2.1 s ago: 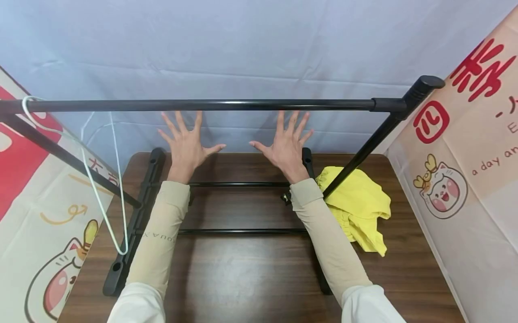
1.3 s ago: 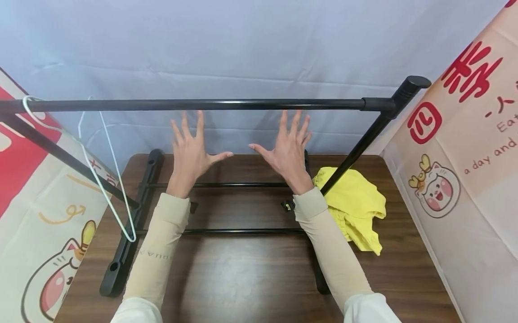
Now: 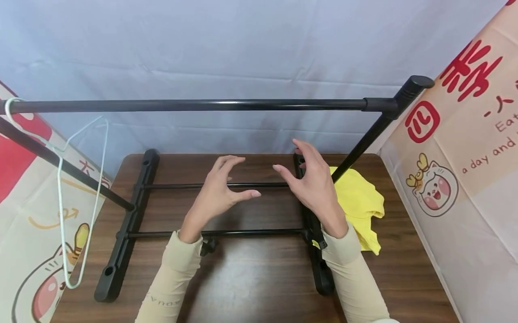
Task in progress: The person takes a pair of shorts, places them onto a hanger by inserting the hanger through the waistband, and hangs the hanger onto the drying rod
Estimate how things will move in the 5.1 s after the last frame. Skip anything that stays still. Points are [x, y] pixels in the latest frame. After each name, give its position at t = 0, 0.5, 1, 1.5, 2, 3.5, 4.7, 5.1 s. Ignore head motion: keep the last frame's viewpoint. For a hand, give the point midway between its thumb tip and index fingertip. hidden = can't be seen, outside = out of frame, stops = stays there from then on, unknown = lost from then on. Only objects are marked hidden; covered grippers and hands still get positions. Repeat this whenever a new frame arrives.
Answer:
yellow shorts: [355, 204] [355, 204] [355, 204] [355, 204] [355, 204] [348, 198] [375, 193] [391, 195]
left hand: [258, 176] [276, 193] [299, 204] [328, 224] [351, 220] [340, 196] [369, 193] [378, 199]
right hand: [289, 155] [308, 181] [330, 197] [354, 203] [374, 200] [378, 195] [405, 198] [419, 214]

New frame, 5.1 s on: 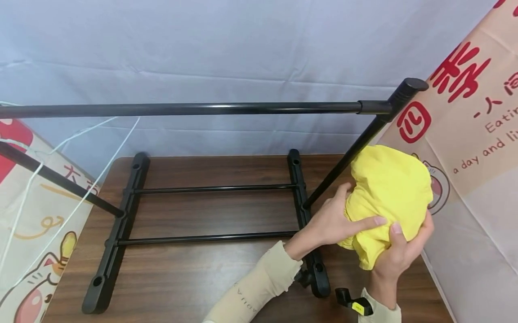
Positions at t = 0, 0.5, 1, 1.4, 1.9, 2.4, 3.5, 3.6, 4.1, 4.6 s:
yellow shorts: [388, 201] [381, 208] [324, 207] [271, 208] [248, 215] [263, 218] [270, 225] [268, 226] [262, 214] [257, 215]
left hand: [373, 200] [357, 208] [314, 215] [270, 207] [243, 210] [257, 222] [255, 209] [260, 211] [256, 209] [250, 205]

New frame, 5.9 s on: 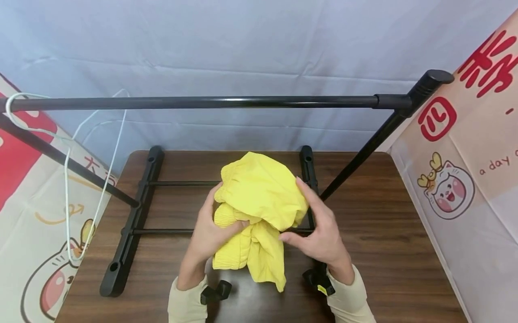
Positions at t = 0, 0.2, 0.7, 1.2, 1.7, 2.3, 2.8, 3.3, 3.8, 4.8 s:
yellow shorts: [258, 213] [259, 217] [281, 211] [273, 217] [263, 231] [260, 225] [267, 222] [281, 210] [278, 218] [260, 202]
left hand: [246, 201] [256, 205] [232, 193] [240, 202] [250, 196] [261, 206] [276, 205] [265, 211] [266, 209] [258, 188]
right hand: [294, 206] [276, 211] [304, 191] [304, 188] [284, 198] [283, 207] [285, 199] [313, 190] [303, 200] [277, 195]

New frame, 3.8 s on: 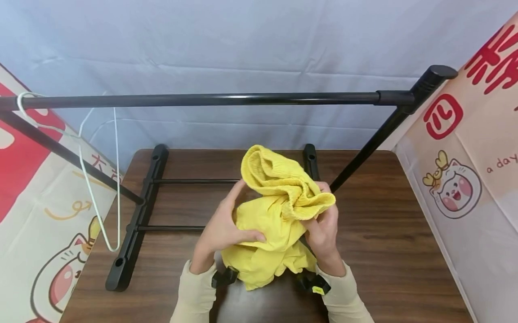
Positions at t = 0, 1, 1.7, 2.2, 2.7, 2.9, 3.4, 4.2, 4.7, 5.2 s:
yellow shorts: [279, 215] [262, 200] [284, 211] [288, 216] [282, 221] [274, 230] [266, 242] [261, 237] stops
left hand: [267, 207] [260, 186] [281, 211] [262, 212] [247, 207] [245, 202] [261, 205] [225, 194] [228, 199] [213, 192]
right hand: [304, 198] [279, 193] [298, 186] [324, 178] [305, 188] [289, 201] [276, 202] [309, 202] [314, 200] [320, 201]

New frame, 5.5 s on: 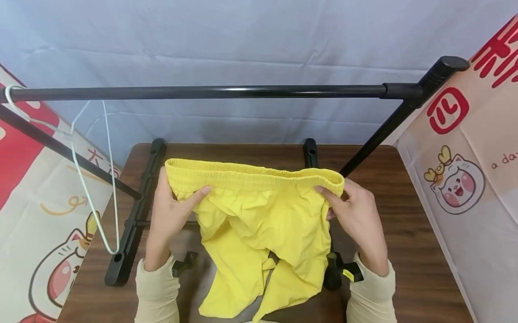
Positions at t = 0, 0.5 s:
yellow shorts: [259, 226] [253, 193]
left hand: [203, 180] [152, 169]
right hand: [324, 188] [354, 160]

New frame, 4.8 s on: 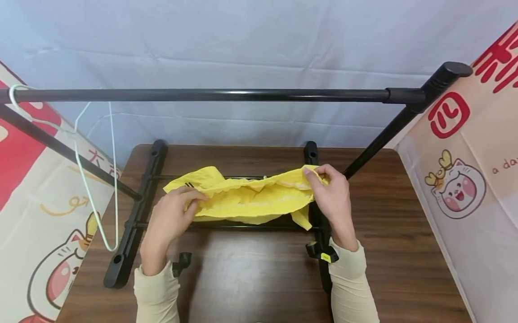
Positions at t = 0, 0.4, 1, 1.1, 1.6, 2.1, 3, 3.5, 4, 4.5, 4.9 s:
yellow shorts: [243, 197] [243, 199] [240, 203] [240, 203] [238, 205] [236, 205] [237, 206] [237, 206] [237, 206] [238, 205] [235, 201]
light blue hanger: [93, 163] [93, 163] [93, 163] [93, 163] [93, 163] [83, 138] [109, 147] [109, 143] [171, 169] [241, 194] [262, 218]
left hand: [209, 200] [214, 197] [194, 185] [190, 180] [96, 135] [79, 116] [96, 123] [93, 128] [160, 170] [228, 206] [243, 231]
right hand: [313, 173] [309, 173] [306, 176] [306, 176] [305, 178] [303, 176] [301, 178] stops

